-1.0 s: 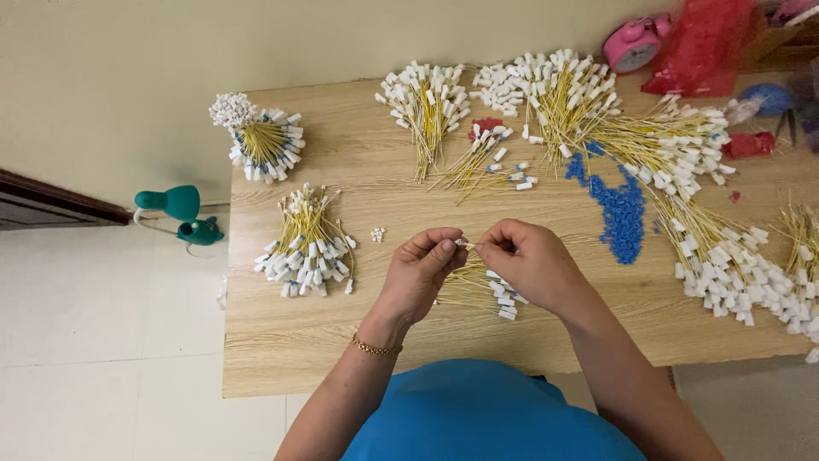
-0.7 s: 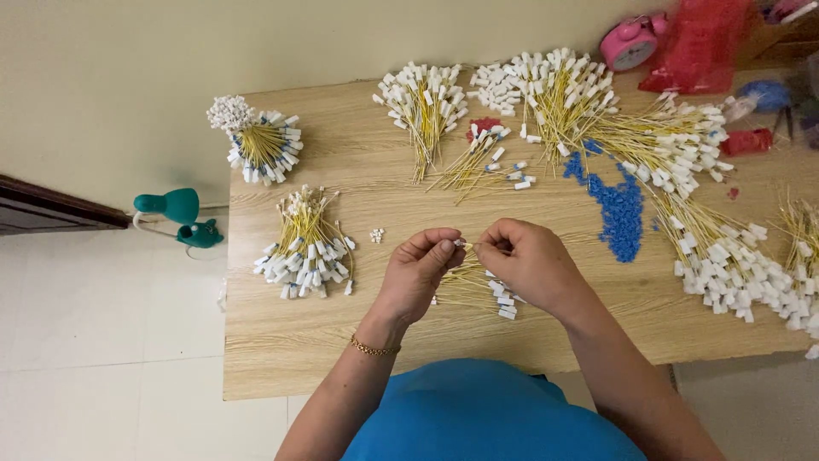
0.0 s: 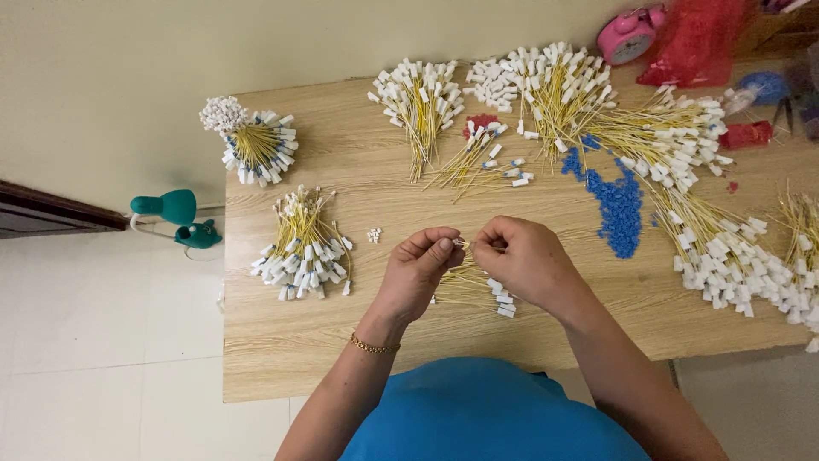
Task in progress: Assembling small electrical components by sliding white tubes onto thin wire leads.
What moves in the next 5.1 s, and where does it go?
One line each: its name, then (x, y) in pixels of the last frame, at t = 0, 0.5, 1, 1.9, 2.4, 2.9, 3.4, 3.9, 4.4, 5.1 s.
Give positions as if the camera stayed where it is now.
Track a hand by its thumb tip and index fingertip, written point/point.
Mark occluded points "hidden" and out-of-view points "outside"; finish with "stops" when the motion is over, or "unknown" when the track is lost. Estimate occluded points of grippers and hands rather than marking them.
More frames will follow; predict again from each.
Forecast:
yellow wire lead with white connector: hidden hidden hidden hidden (487, 188) (482, 226) (475, 245) (470, 246) (464, 249) (478, 250)
left hand: (445, 243)/(453, 236) (447, 247)/(456, 241) (449, 249)/(455, 242) (441, 263)/(445, 263) (433, 259)/(430, 249) (472, 236)/(473, 229) (458, 253)/(457, 250) (442, 250)/(449, 244) (445, 249)/(449, 253) (377, 236)/(372, 236)
right hand: (475, 250)/(483, 250) (477, 249)/(486, 247) (471, 250)/(475, 252) (470, 218)/(476, 223) (482, 191)/(483, 185) (490, 233)/(493, 216) (478, 253)/(481, 235) (472, 253)/(479, 252) (467, 254)/(471, 251) (474, 255)/(477, 258)

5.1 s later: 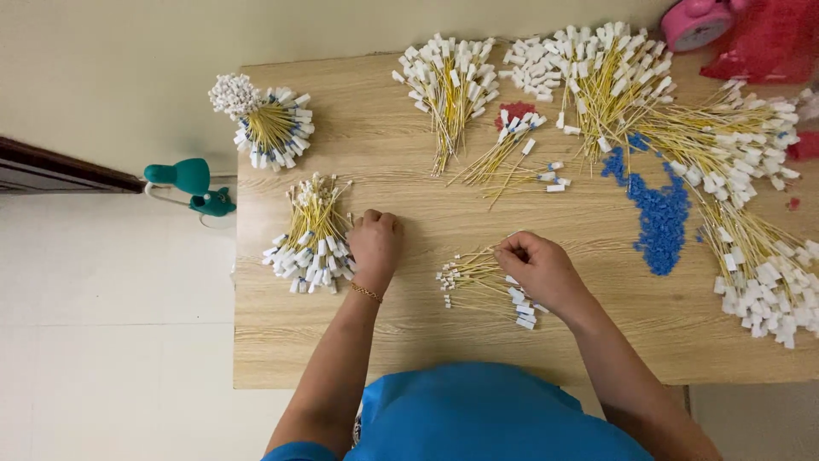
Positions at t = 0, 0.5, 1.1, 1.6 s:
small white tube: hidden (468, 229) (485, 249) (486, 250)
left hand: (397, 222)/(391, 222) (462, 234)/(465, 222) (472, 252)/(482, 241) (475, 254)/(485, 245)
right hand: (499, 255)/(501, 258) (501, 251)/(500, 253) (509, 261)/(512, 264) (509, 267)/(517, 265)

